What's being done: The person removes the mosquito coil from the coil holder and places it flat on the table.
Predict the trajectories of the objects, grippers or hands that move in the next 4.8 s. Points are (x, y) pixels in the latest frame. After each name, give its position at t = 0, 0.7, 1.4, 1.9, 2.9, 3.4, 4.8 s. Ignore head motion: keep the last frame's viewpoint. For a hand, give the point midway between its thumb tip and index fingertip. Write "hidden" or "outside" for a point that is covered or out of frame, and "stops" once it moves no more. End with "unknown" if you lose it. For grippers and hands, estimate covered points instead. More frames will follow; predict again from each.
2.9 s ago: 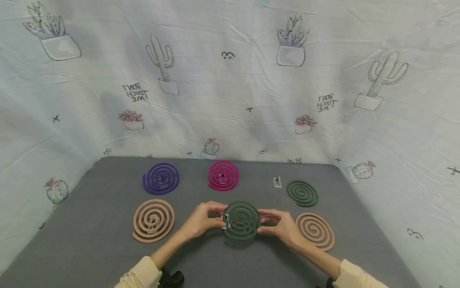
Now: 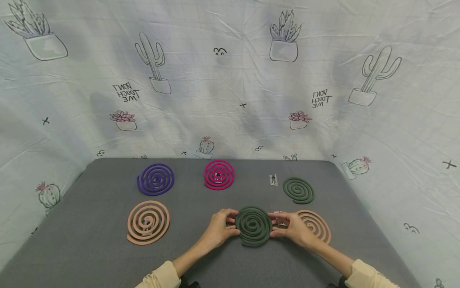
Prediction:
right hand: (266, 228) (269, 228) (269, 228) (268, 229) (267, 230) (268, 229) (277, 225)

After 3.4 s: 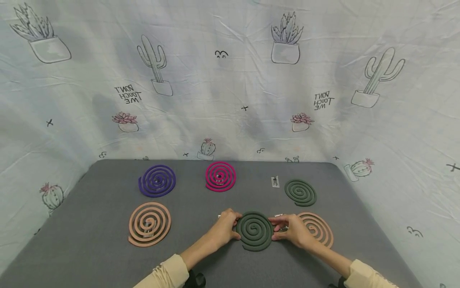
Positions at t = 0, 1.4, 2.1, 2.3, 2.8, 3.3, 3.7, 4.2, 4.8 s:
left hand: (239, 230) (235, 221) (206, 175) (206, 172) (202, 174) stops
right hand: (268, 232) (277, 228) (254, 192) (246, 185) (237, 178) (234, 179) stops

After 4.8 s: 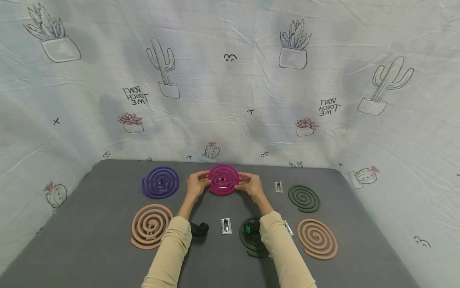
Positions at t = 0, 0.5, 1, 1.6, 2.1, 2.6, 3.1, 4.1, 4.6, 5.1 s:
bright pink mosquito coil: (224, 180) (225, 179) (226, 179) (228, 180) (230, 181) (234, 181) (239, 183) (244, 184) (247, 187) (248, 188)
left hand: (207, 178) (208, 177) (209, 178) (212, 180) (214, 180) (217, 181) (222, 183) (228, 185) (232, 188) (233, 188)
right hand: (234, 182) (236, 182) (237, 182) (239, 183) (242, 183) (246, 184) (250, 186) (255, 187) (258, 190) (260, 192)

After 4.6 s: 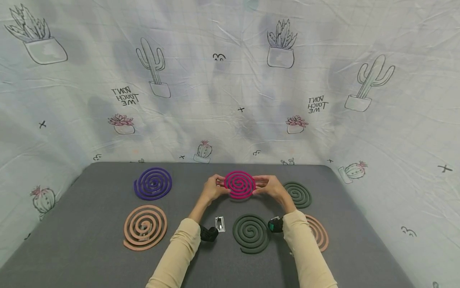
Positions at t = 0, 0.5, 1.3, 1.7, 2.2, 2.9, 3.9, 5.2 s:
bright pink mosquito coil: (239, 185) (241, 186) (244, 189) (244, 190) (246, 191) stops
left hand: (225, 187) (226, 187) (229, 189) (230, 191) (231, 192) (232, 193) stops
right hand: (251, 188) (253, 189) (256, 192) (257, 193) (258, 194) stops

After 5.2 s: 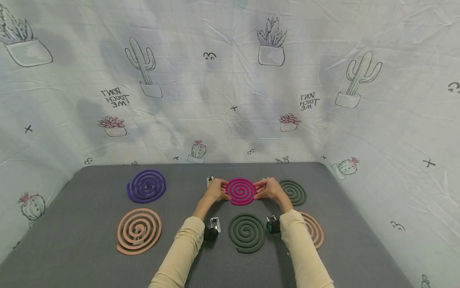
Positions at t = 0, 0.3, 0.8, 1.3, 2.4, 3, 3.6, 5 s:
left hand: (226, 193) (226, 192) (226, 183) (223, 191) (147, 228) (112, 232) (117, 228) (119, 228)
right hand: (253, 194) (253, 193) (257, 184) (253, 191) (203, 217) (171, 224) (159, 229) (154, 231)

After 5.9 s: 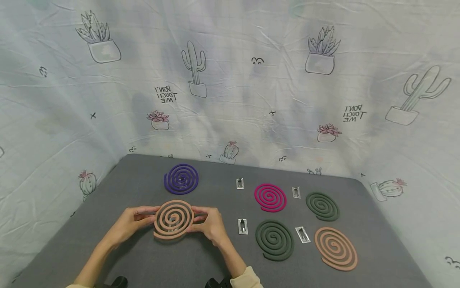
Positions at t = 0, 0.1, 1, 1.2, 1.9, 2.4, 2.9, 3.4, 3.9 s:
tan mosquito coil: (174, 219) (175, 219) (180, 220) (183, 220) (191, 219) (197, 220) (204, 221) (208, 221) (207, 223)
left hand: (155, 217) (155, 216) (160, 217) (163, 217) (172, 216) (179, 217) (186, 217) (190, 218) (189, 220)
right hand: (184, 222) (185, 222) (191, 222) (194, 222) (203, 222) (209, 223) (217, 223) (220, 224) (219, 226)

